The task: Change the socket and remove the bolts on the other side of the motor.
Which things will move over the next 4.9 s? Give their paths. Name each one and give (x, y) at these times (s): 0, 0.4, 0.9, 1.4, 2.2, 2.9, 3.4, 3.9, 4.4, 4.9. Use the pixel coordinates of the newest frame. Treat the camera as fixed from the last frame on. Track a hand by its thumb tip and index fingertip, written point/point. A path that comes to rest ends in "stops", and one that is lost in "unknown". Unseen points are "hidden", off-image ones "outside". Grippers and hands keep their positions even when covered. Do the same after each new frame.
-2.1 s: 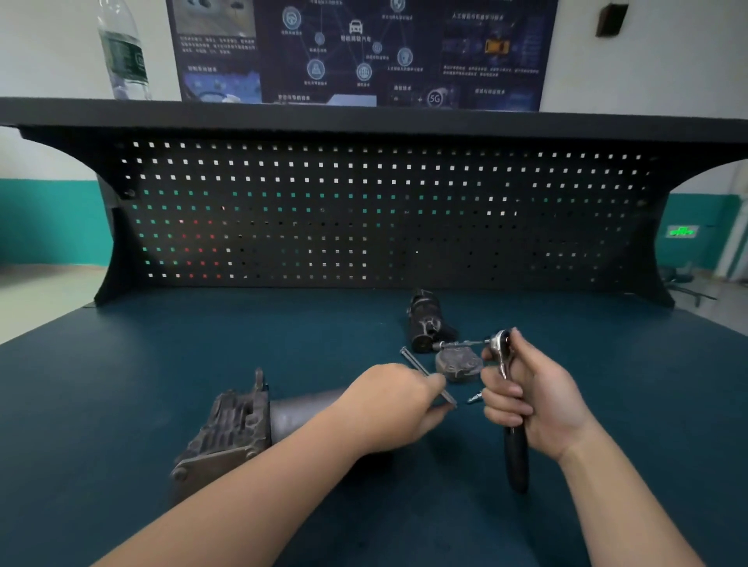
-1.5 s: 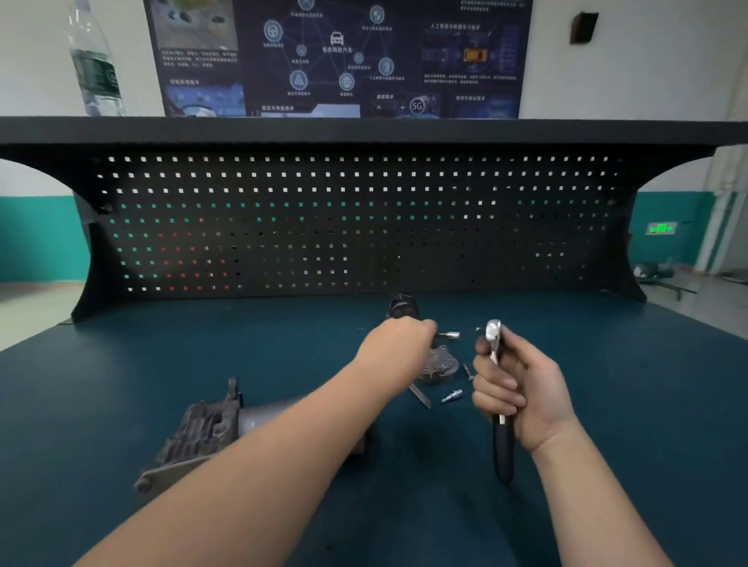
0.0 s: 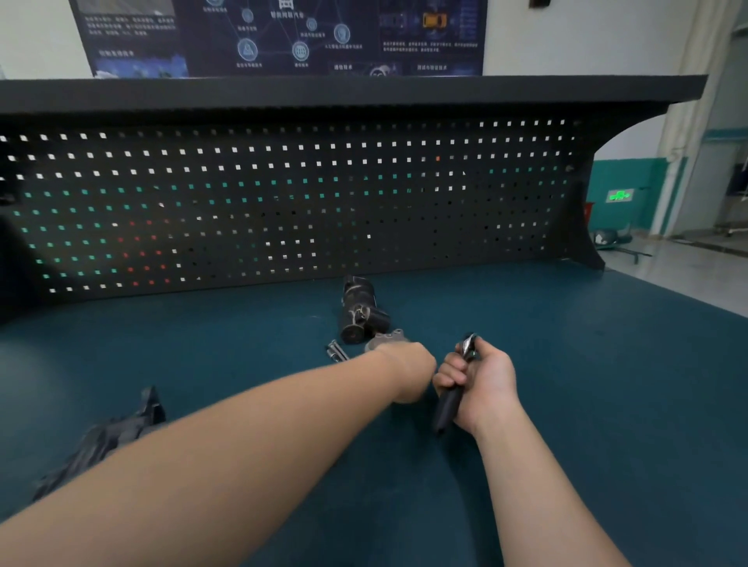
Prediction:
ratchet wrench with black handle: (456, 383) (443, 393) (418, 401) (407, 407) (381, 434) (327, 459) (183, 418) (199, 397) (293, 386) (300, 368)
small chrome bit socket: hidden (405, 339) (369, 332) (367, 337) (321, 358) (274, 380) (157, 421) hidden hidden hidden
grey motor with finned metal housing: (117, 438) (117, 438) (117, 438) (117, 438) (117, 438) (117, 438) (93, 511) (132, 496) (236, 455) (229, 443)
left hand: (417, 378)/(412, 375) (398, 338)/(400, 335) (372, 345)/(380, 335) (368, 337)/(367, 356) (385, 383)/(387, 330) (272, 382)/(255, 337) (36, 522)/(70, 460) (73, 453)/(99, 464) (212, 312)/(188, 379) (221, 365)/(230, 335)
right hand: (470, 338)/(459, 349) (422, 325)/(417, 346) (396, 324)/(380, 356) (381, 327)/(364, 359) (364, 338)/(342, 346) (289, 362)/(295, 390) (133, 445)/(189, 420) (149, 519)/(217, 414) (229, 427)/(313, 403) (260, 374)/(320, 385)

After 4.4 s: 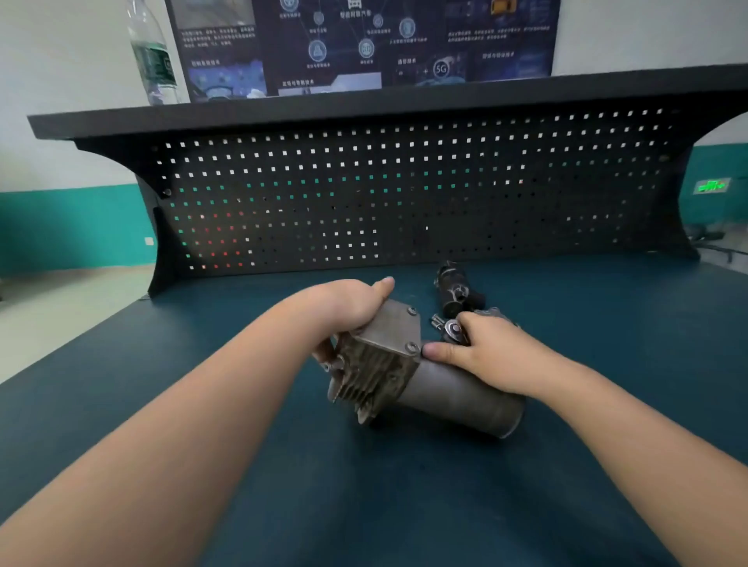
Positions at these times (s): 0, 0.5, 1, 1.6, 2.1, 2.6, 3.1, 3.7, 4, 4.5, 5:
ratchet wrench with black handle: (456, 331) (453, 321) (517, 319) (457, 289) (459, 284) (446, 284) (458, 290) (512, 306) (521, 302) (496, 304) (500, 298)
small chrome bit socket: hidden hidden (450, 297) (440, 313) (436, 304) (430, 308) (433, 306) (431, 301) stops
left hand: (391, 275)/(364, 325) (421, 307)/(411, 291) (426, 352)/(423, 323) (413, 343)/(422, 309) (416, 342)/(423, 299) (420, 333)/(420, 315) (452, 299)/(444, 314) (444, 305)/(443, 313) (443, 302)/(444, 313) (440, 304)/(446, 310) (436, 299)/(445, 304)
right hand: (425, 350)/(460, 349) (433, 320)/(460, 337) (463, 260)/(463, 303) (441, 284)/(446, 320) (440, 271)/(441, 308) (424, 281)/(414, 297) (455, 297)/(431, 298) (526, 302)/(532, 310) (545, 285)/(527, 295) (487, 268)/(492, 307) (501, 280)/(511, 296)

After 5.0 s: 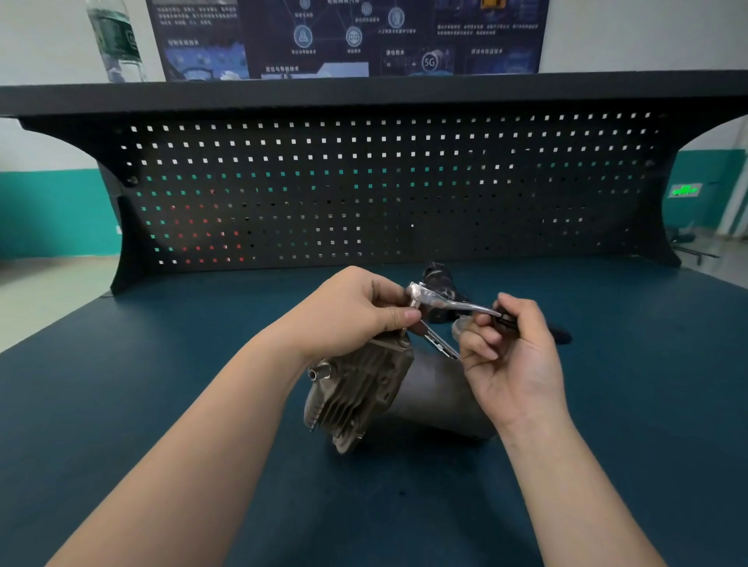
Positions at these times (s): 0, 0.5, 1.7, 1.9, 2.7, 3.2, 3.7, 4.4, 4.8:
ratchet wrench with black handle: (491, 313) (490, 314) (509, 335) (488, 321) (495, 348) (508, 341) (481, 324) (512, 343) (479, 319)
left hand: (422, 313)/(431, 319) (429, 322)/(433, 325) (430, 322)/(441, 318) (435, 324)/(437, 323) (432, 324)/(439, 320) (433, 325)/(436, 325) (439, 325)/(436, 328) (435, 322)/(438, 318) (438, 314)/(435, 321)
right hand: (492, 293)/(503, 313) (491, 297)/(503, 316) (511, 317)/(543, 353) (503, 307)/(517, 331) (490, 304)/(495, 348) (515, 300)/(521, 344) (498, 312)/(503, 332) (527, 320)/(528, 355) (495, 312)/(505, 328)

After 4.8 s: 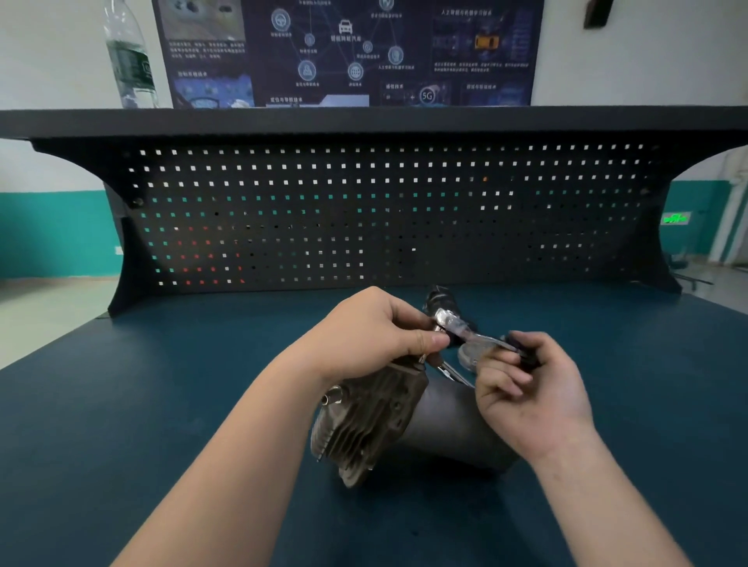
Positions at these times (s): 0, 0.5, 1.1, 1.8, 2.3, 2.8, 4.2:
ratchet wrench with black handle: (493, 344) (531, 320) (512, 340) (500, 337) (508, 337) (521, 327) (521, 325)
left hand: (453, 337)/(449, 345) (454, 336)/(446, 353) (400, 280)/(390, 320) (407, 331)/(434, 332) (405, 285)/(414, 329) (409, 297)/(419, 330) (447, 325)/(447, 332)
right hand: (509, 336)/(522, 353) (529, 294)/(529, 330) (511, 318)/(523, 345) (499, 320)/(504, 337) (507, 317)/(513, 340) (517, 305)/(519, 323) (521, 300)/(525, 327)

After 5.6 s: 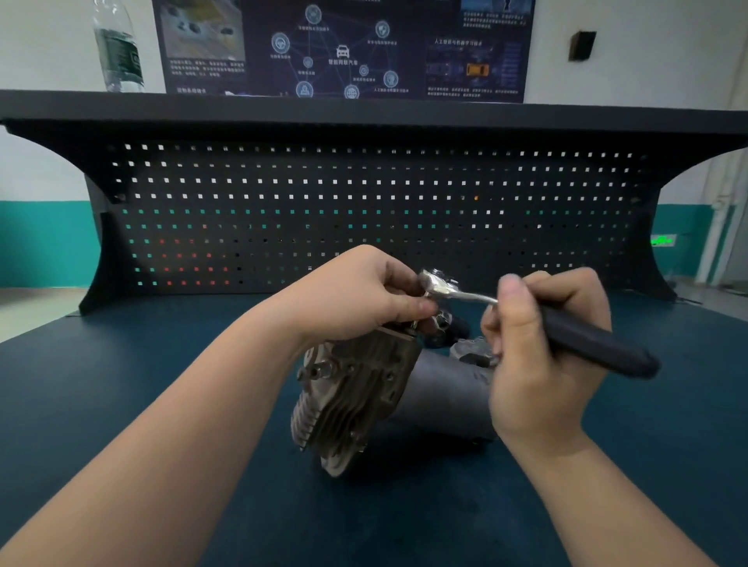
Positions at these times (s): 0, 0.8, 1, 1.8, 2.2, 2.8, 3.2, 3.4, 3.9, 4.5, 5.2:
ratchet wrench with black handle: (532, 318) (488, 307) (493, 309) (534, 298) (489, 317) (495, 307) (525, 313) (490, 307) (534, 300) (535, 302) (489, 306)
right hand: (510, 273)/(523, 303) (499, 301)/(503, 311) (518, 289)/(507, 310) (570, 260)/(524, 286) (513, 310)/(502, 312) (511, 303)/(510, 313) (507, 279)/(499, 301) (512, 303)/(506, 307) (519, 272)/(511, 292) (521, 274)/(508, 294) (504, 300)/(509, 315)

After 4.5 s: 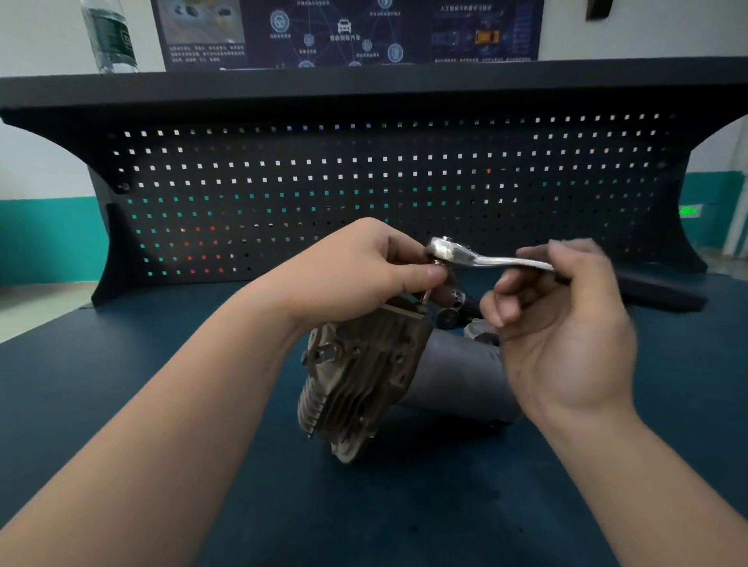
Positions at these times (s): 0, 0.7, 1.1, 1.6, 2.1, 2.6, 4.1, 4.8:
ratchet wrench with black handle: (561, 271) (507, 279) (554, 279) (556, 285) (532, 270) (529, 279) (508, 277) (537, 268)
left hand: (447, 273)/(455, 286) (456, 272)/(450, 294) (450, 275)/(451, 289) (463, 283)/(447, 294) (466, 274)/(445, 293) (469, 277)/(454, 289) (461, 274)/(443, 294) (463, 267)/(443, 286)
right hand: (544, 241)/(529, 263) (524, 272)/(530, 287) (513, 244)/(511, 268) (528, 234)/(520, 265) (529, 250)/(518, 260) (525, 263)/(512, 265) (527, 271)/(523, 276) (538, 245)/(526, 263)

